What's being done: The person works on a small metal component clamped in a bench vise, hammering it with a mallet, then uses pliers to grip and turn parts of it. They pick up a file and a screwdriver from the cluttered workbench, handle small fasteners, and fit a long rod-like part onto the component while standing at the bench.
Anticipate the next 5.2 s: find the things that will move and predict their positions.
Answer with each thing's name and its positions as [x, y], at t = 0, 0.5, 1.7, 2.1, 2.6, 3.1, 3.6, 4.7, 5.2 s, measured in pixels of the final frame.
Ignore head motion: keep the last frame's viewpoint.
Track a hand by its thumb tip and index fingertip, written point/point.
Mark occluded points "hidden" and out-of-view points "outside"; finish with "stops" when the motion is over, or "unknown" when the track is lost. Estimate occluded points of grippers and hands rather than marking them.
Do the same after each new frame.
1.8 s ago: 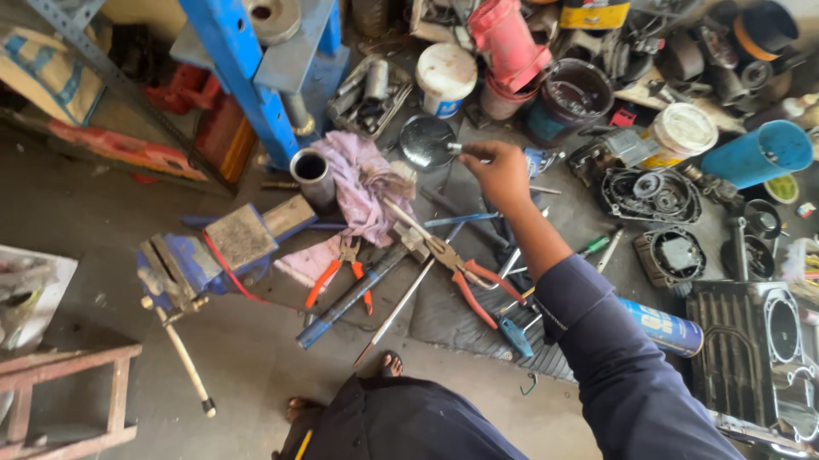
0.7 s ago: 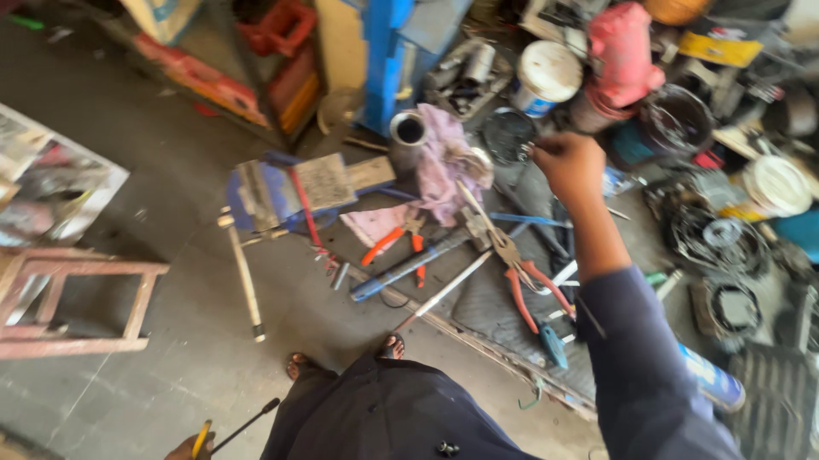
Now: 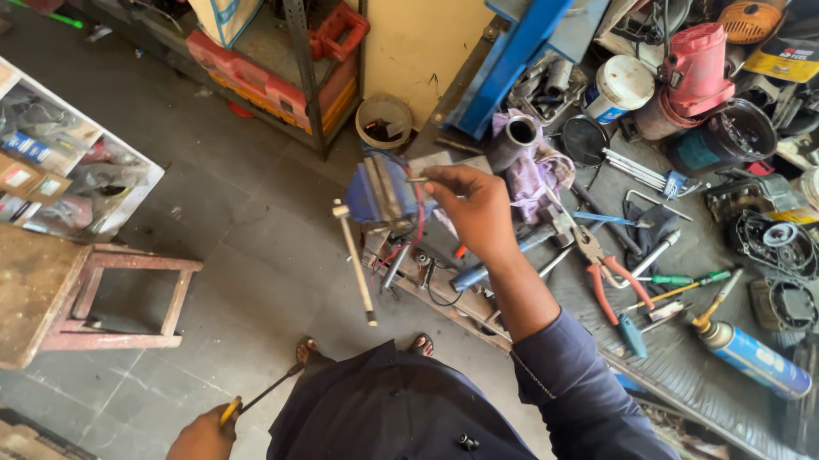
T-handle socket wrench with yellow grip: [265, 392] [223, 367] [209, 251] [214, 244] [249, 285] [282, 263] [290, 260] [289, 259] [278, 271]
small metal bolt: [418, 180] [420, 206] [373, 232] [378, 236] [391, 233] stops
left hand: [240, 407]/[238, 396] [193, 400]/[199, 374] [163, 264]/[184, 257] [150, 269]/[177, 257] [150, 296]/[189, 288] [191, 291]/[231, 287] [194, 285]/[236, 283] [191, 297]/[220, 269] [160, 305]/[214, 302]
right hand: [428, 188]/[429, 175] [423, 218]/[433, 204] [376, 240]/[382, 229] [382, 238]/[394, 236] [393, 244]/[385, 238] [387, 239]/[374, 229] [389, 239]/[374, 228] [341, 237]/[302, 250] [345, 238]/[307, 257]

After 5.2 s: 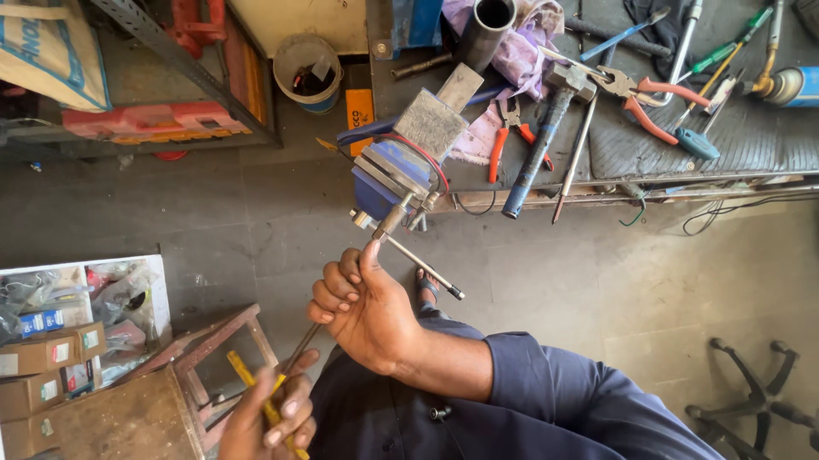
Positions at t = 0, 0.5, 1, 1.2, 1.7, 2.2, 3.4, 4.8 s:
T-handle socket wrench with yellow grip: [337, 300] [346, 298] [346, 294] [343, 291] [345, 295] [332, 287] [473, 271] hidden
small metal bolt: [407, 199] [405, 199] [405, 200] [406, 200] [405, 200] [402, 197] [634, 342] hidden
left hand: [264, 392]/[301, 353] [287, 389]/[277, 345] [296, 384]/[304, 342] [286, 383]/[306, 344] [279, 355]/[324, 359] [245, 375]/[277, 358] [406, 313]/[418, 320] outside
right hand: [378, 239]/[358, 282] [393, 237]/[365, 275] [401, 234]/[364, 268] [406, 225]/[368, 242] [397, 229]/[367, 232] [407, 219]/[373, 209] [623, 347]/[633, 331] outside

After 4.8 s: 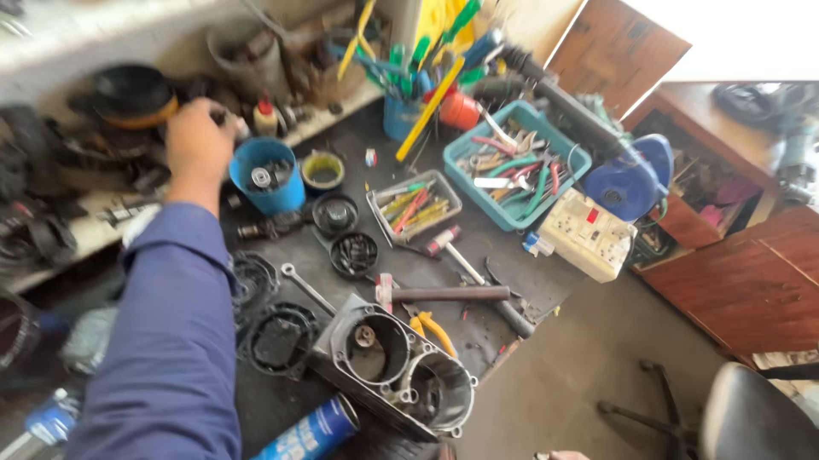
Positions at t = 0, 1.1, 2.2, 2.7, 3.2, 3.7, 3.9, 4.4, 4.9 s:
small metal bolt: hidden [528, 363] [536, 368] [536, 365] [537, 365] [539, 363] [536, 365] [535, 343] [524, 365]
small brown oil bottle with nozzle: [230, 124] hidden hidden hidden hidden hidden hidden [404, 428] outside
left hand: [240, 126]/[217, 109] [532, 378]/[537, 343] [529, 376]/[540, 339] [530, 370]/[541, 336] [533, 370]/[543, 337] [535, 372]/[544, 337] [534, 370]/[548, 331] [430, 426]/[372, 401] outside
right hand: [538, 459]/[531, 440] [543, 374]/[536, 355] [551, 380]/[544, 361] [549, 372]/[544, 355] [551, 370]/[546, 354] [554, 374]/[547, 355] [554, 372]/[544, 355] [551, 350]/[536, 335] [539, 372]/[522, 356]

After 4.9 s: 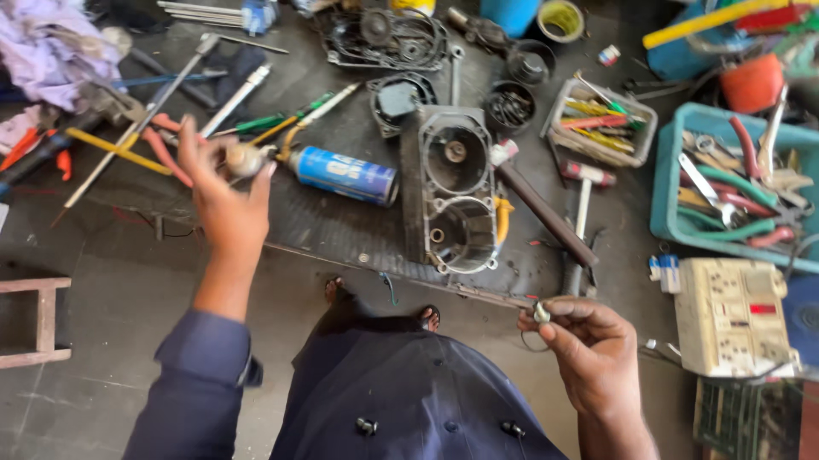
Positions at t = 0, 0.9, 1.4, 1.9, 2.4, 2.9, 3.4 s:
T-handle socket wrench with yellow grip: [160, 98] [160, 98] [162, 92] [31, 125] outside outside outside
small metal bolt: [540, 312] [303, 341] [297, 315] [220, 215] outside outside outside
small brown oil bottle with nozzle: [239, 161] [282, 66] stops
left hand: [274, 167]/[192, 121] [288, 93]/[272, 6] [146, 143]/[163, 126] [6, 205]/[3, 167] outside outside outside
right hand: [546, 330]/[547, 305] [299, 353]/[304, 338] [294, 323]/[301, 310] [222, 226]/[221, 221] outside outside outside

